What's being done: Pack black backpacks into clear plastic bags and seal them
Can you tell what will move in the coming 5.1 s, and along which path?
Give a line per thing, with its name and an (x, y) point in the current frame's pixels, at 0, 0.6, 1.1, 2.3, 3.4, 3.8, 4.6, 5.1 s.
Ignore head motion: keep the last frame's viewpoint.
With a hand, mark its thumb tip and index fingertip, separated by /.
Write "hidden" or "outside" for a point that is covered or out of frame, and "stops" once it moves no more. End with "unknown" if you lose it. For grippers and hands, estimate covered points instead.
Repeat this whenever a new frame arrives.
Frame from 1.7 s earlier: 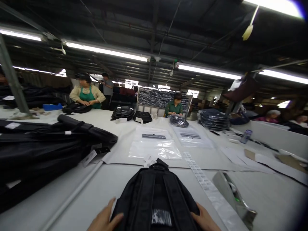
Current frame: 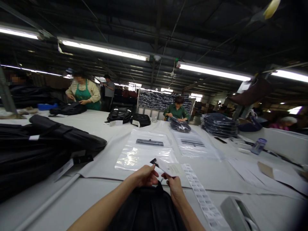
black backpack: (147, 213) (147, 213) (147, 213) outside outside outside outside outside
black and white hang tags: (163, 168) (159, 197) (150, 208) hidden (148, 218) stops
right hand: (165, 172)/(163, 173) (161, 197)/(157, 193) (161, 215)/(152, 204) outside/(159, 214) outside/(157, 219) outside/(156, 229) unknown

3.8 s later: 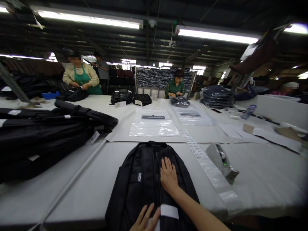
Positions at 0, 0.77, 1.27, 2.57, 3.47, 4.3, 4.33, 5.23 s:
black backpack: (152, 189) (156, 185) (156, 183) (154, 158) (156, 163) (155, 144) stops
left hand: (156, 229)/(161, 219) (126, 216)/(140, 198) outside/(143, 216) unknown
right hand: (163, 170)/(162, 160) outside/(192, 208) (199, 225)/(185, 207) (168, 143)/(167, 138) (162, 143)/(162, 142) (167, 130)/(166, 130) (168, 128)/(167, 129) (161, 126)/(163, 128)

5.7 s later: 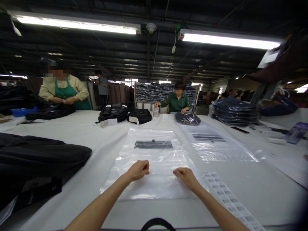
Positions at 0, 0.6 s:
left hand: (149, 172)/(147, 172) (145, 163)/(142, 167)

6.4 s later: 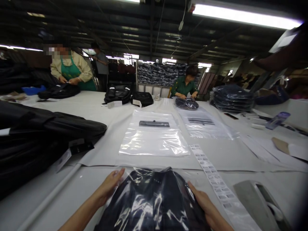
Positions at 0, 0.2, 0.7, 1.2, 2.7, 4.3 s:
black backpack: (152, 205) (151, 200) (150, 199) (152, 212) (155, 204) outside
clear plastic bag: (152, 201) (151, 197) (150, 196) (152, 211) (159, 230) outside
left hand: (122, 169)/(122, 174) (131, 169)/(135, 174) (115, 186)/(113, 178) (126, 201)/(115, 176) outside outside
right hand: (190, 182)/(186, 195) (185, 179)/(182, 191) (194, 196)/(193, 206) (196, 226)/(197, 222) outside outside

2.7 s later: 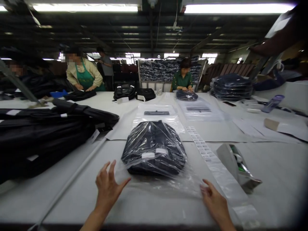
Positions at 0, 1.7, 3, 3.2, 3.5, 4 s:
black backpack: (154, 149) (150, 162) (152, 156) (152, 155) stops
clear plastic bag: (156, 160) (150, 172) (153, 168) (153, 167) (152, 165) (153, 164)
left hand: (128, 174)/(116, 161) (110, 192)/(113, 177) (146, 199)/(152, 202) (145, 198)/(151, 201) (146, 196)/(152, 192) (149, 220)/(152, 191)
right hand: (201, 186)/(202, 180) (199, 196)/(194, 183) (172, 192)/(167, 192) (171, 192)/(168, 192) (171, 207)/(165, 190) (174, 195)/(170, 196)

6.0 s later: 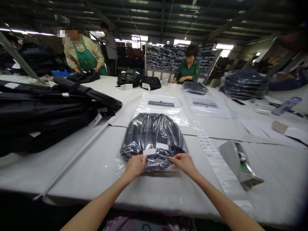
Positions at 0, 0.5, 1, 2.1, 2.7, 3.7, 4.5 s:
left hand: (147, 156)/(145, 166) (148, 155)/(145, 164) (148, 154)/(145, 165) (147, 152)/(145, 166) (147, 153)/(148, 162) (112, 153)/(113, 157) (163, 157)/(162, 151)
right hand: (170, 157)/(173, 163) (198, 172)/(196, 161) (196, 154)/(194, 161) (146, 159)/(146, 163) (147, 158)/(147, 161) (147, 154)/(149, 158) (163, 135)/(159, 139)

